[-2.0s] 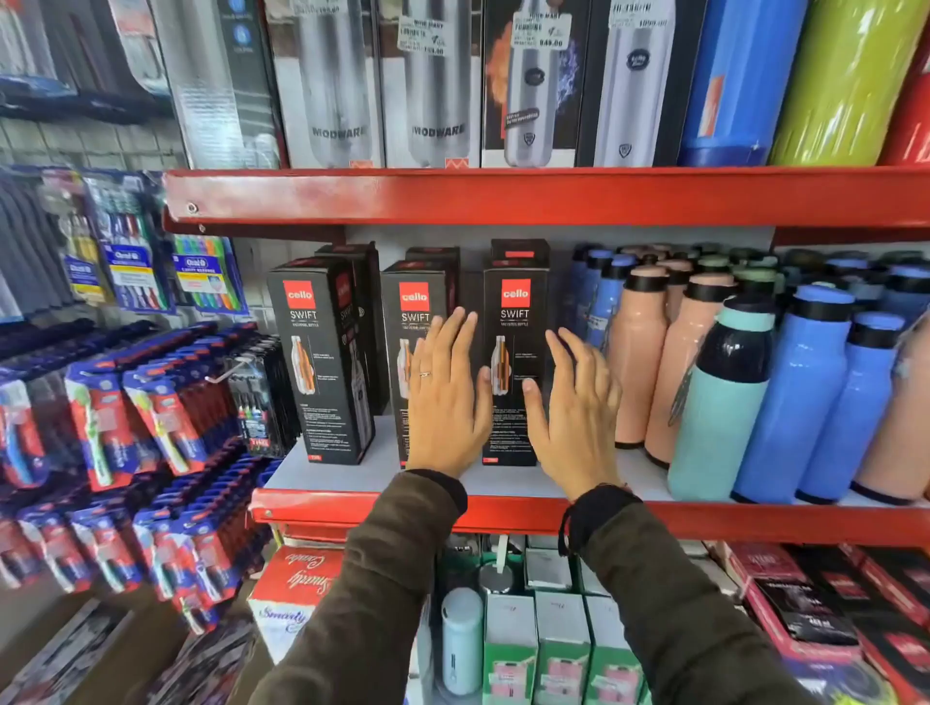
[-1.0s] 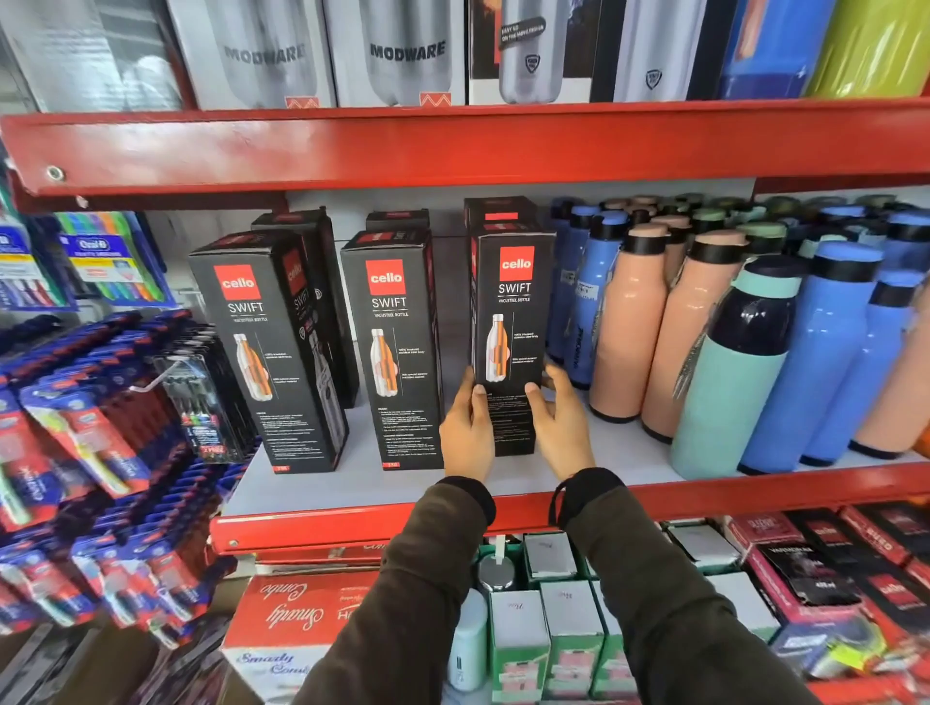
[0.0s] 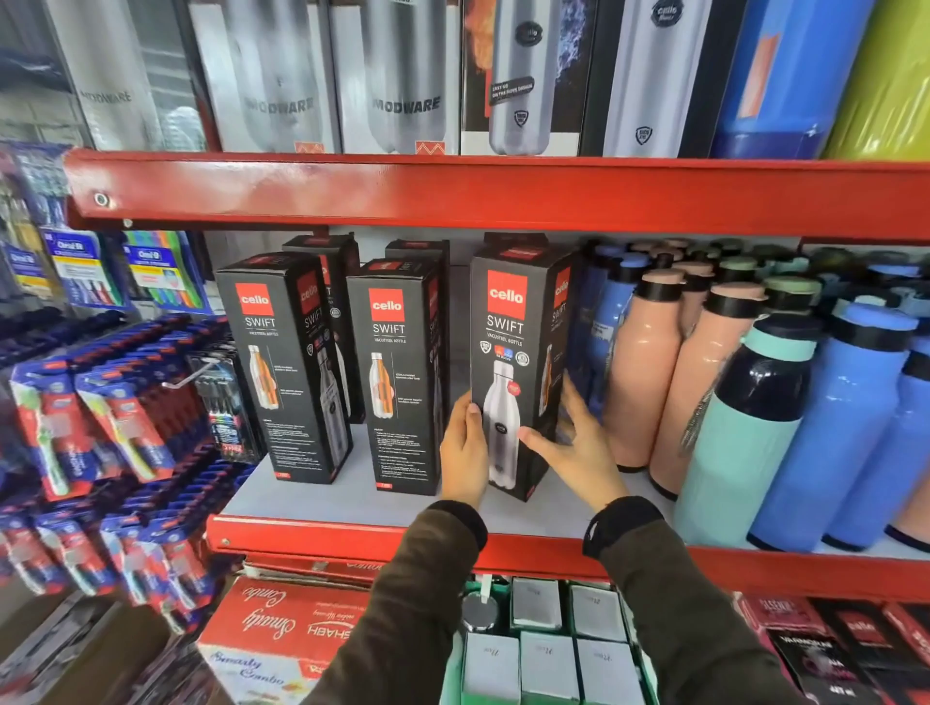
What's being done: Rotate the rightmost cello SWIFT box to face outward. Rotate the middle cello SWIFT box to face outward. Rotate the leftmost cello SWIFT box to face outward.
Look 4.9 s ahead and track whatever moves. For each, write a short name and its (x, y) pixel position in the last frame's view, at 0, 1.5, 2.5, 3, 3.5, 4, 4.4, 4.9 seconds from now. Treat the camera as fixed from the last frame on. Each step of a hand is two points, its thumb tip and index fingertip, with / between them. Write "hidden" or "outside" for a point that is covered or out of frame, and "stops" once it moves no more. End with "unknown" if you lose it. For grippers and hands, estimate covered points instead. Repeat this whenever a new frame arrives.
left hand: (472, 407)/(473, 389) (421, 428)/(420, 404) (335, 409)/(368, 404) (350, 404)/(366, 392) (362, 413)/(365, 390) (363, 413)/(366, 391) (322, 421)/(328, 403) (246, 403)/(253, 386)
right hand: (516, 432)/(552, 370) (483, 432)/(481, 414) (366, 435)/(425, 400) (395, 430)/(434, 375) (412, 427)/(429, 385) (415, 428)/(432, 392) (394, 433)/(395, 410) (311, 424)/(333, 396)

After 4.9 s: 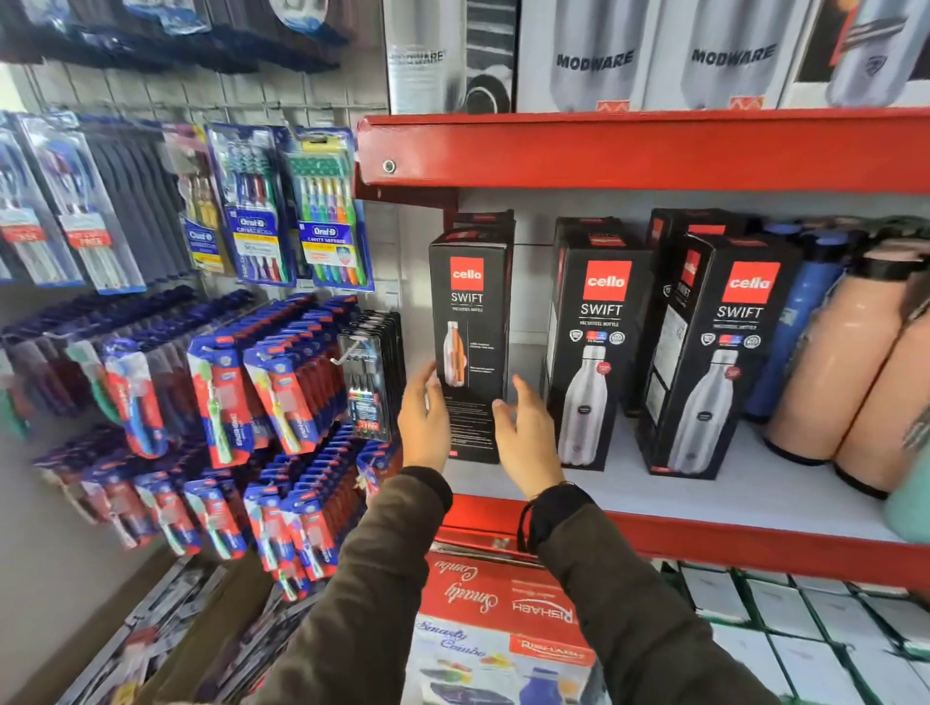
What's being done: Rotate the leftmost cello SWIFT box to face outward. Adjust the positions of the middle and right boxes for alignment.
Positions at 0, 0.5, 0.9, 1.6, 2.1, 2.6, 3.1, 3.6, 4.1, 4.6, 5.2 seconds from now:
black cello SWIFT bottle box: (593, 353) (593, 353) (593, 353) (593, 353) (593, 353) (593, 353) (593, 353) (593, 353) (591, 351) (596, 365) (602, 378)
black cello SWIFT bottle box: (471, 346) (479, 333) (473, 334) (468, 344) (473, 348) (467, 368) stops
left hand: (434, 380)/(432, 364) (421, 370)/(446, 369) (426, 363)/(445, 356) (439, 384)/(445, 369) (443, 384)/(446, 377) (430, 412)/(439, 410) (431, 421)/(437, 411) (514, 441)/(512, 412) (557, 390)/(538, 374) (557, 410)/(550, 394) (560, 438)/(550, 420)
right hand: (499, 402)/(512, 375) (450, 409)/(501, 361) (454, 400)/(492, 355) (489, 404)/(502, 359) (496, 394)/(504, 368) (492, 423)/(500, 394) (493, 432)/(504, 404) (611, 430)/(612, 412) (609, 402)/(626, 378) (620, 424)/(629, 397) (629, 450)/(629, 431)

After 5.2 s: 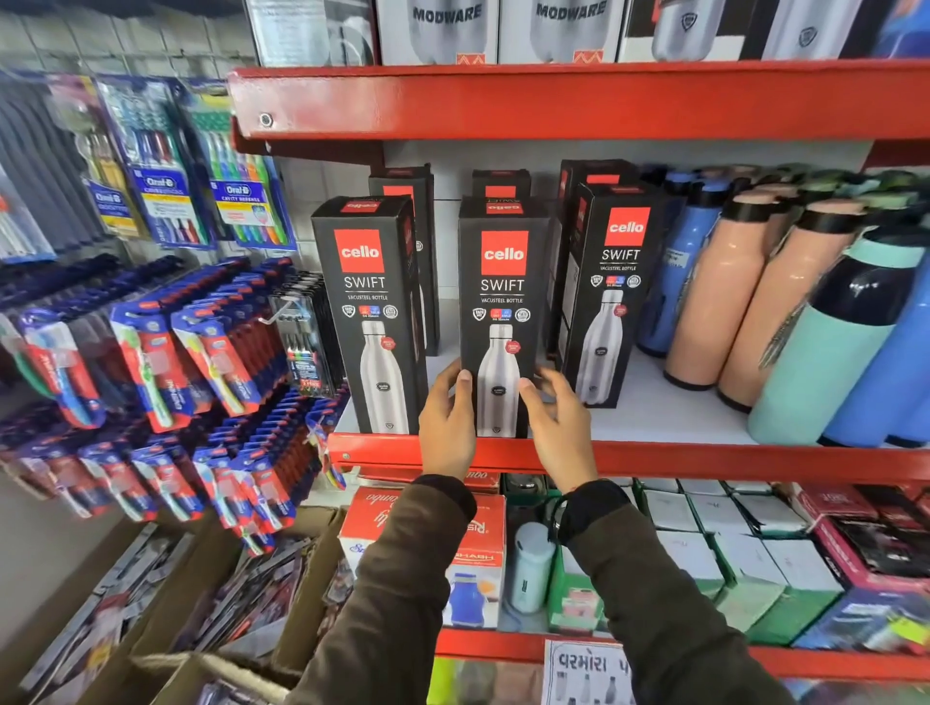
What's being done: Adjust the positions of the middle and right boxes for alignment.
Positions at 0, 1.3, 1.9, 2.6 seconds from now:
black cello SWIFT bottle box: (609, 295) (610, 301) (629, 324) (630, 327)
left hand: (464, 374)/(460, 361) (575, 343)/(569, 337) (590, 375)/(579, 365) (588, 379)/(577, 370)
right hand: (523, 381)/(528, 366) (628, 351)/(631, 331) (655, 384)/(656, 361) (659, 387)/(657, 365)

